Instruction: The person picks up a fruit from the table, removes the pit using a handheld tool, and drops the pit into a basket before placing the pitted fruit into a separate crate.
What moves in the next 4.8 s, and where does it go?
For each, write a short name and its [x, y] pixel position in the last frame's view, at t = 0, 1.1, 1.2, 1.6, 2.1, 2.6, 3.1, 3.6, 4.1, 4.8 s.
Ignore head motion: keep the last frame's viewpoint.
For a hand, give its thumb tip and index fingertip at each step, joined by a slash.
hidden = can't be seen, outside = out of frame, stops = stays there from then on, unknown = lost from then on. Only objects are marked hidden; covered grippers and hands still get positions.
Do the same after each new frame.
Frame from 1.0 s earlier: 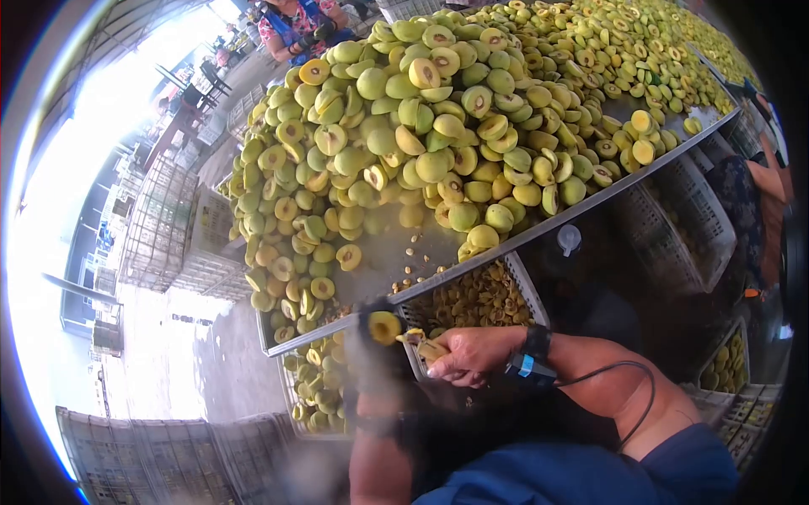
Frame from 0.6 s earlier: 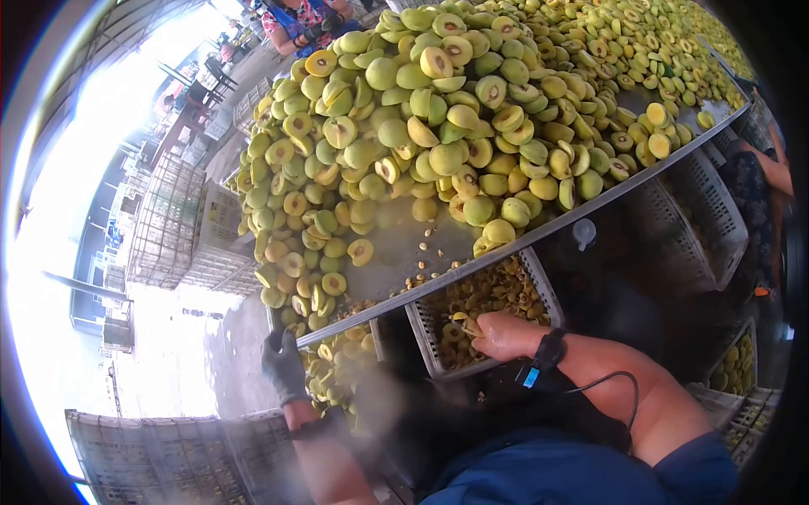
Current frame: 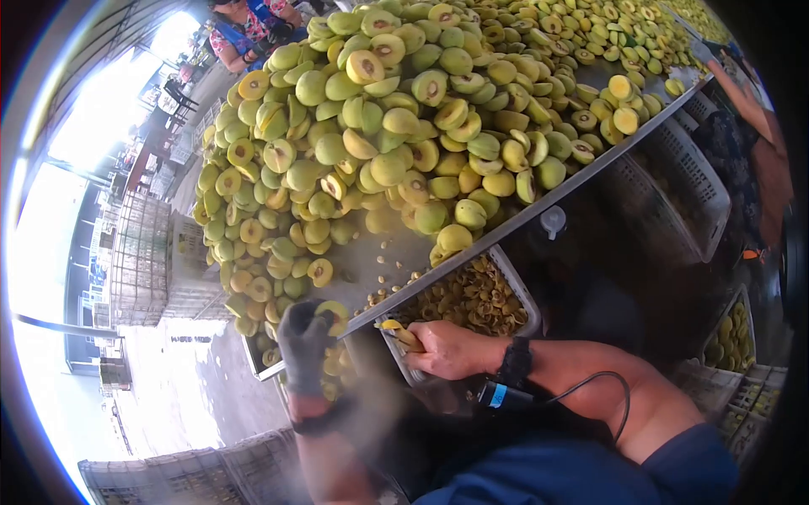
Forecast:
pitting tool with wooden handle: [406, 337] [417, 368] [419, 366] [434, 354] [421, 363] [405, 326] [421, 346] [416, 361] [420, 387] [414, 347]
yellow-green peach half: [332, 317] [407, 341] [389, 332] hidden hidden hidden hidden hidden hidden hidden
yellow-green peach half: hidden hidden hidden hidden hidden [361, 328] [396, 342] [398, 342] [365, 353] hidden
left hand: [328, 319]/[324, 306] [379, 327]/[397, 317] [361, 319]/[389, 313] [313, 361]/[307, 352] [295, 314]/[276, 312] [348, 330]/[347, 309] [364, 330]/[384, 315] [368, 334]/[387, 319] [349, 346]/[362, 332] [317, 272]/[306, 265]
right hand: [406, 358]/[413, 348] [419, 394]/[440, 397] [423, 392]/[442, 396] [439, 375]/[443, 362] [426, 376]/[437, 366] [399, 346]/[396, 338] [423, 367]/[428, 353] [416, 387]/[435, 390] [424, 406]/[444, 405] [415, 363]/[422, 357]

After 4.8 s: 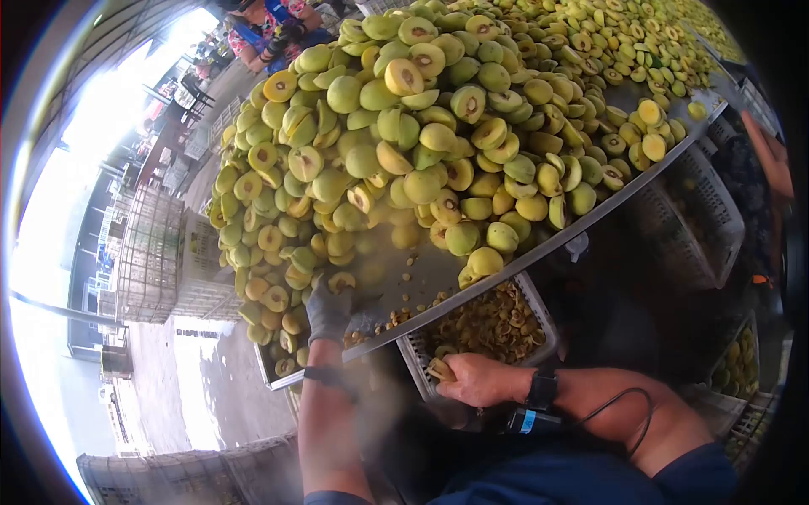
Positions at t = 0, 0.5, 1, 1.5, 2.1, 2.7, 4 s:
pitting tool with wooden handle: [440, 370] [433, 343] [443, 364] [443, 400] [447, 384] [450, 372] [461, 407]
yellow-green peach half: [341, 284] [410, 329] [429, 351] [427, 373] [403, 352] [434, 365] [448, 375]
left hand: [339, 286]/[327, 277] [408, 338]/[397, 318] [420, 360]/[414, 343] [403, 352]/[427, 352] [407, 342]/[386, 325] [418, 356]/[425, 345] [407, 359]/[443, 346]
right hand: [441, 387]/[446, 379] [432, 365]/[438, 355] [434, 389]/[434, 391] [440, 423]/[467, 423] [475, 380]/[478, 363] [454, 395]/[454, 385] [455, 431]/[474, 424]

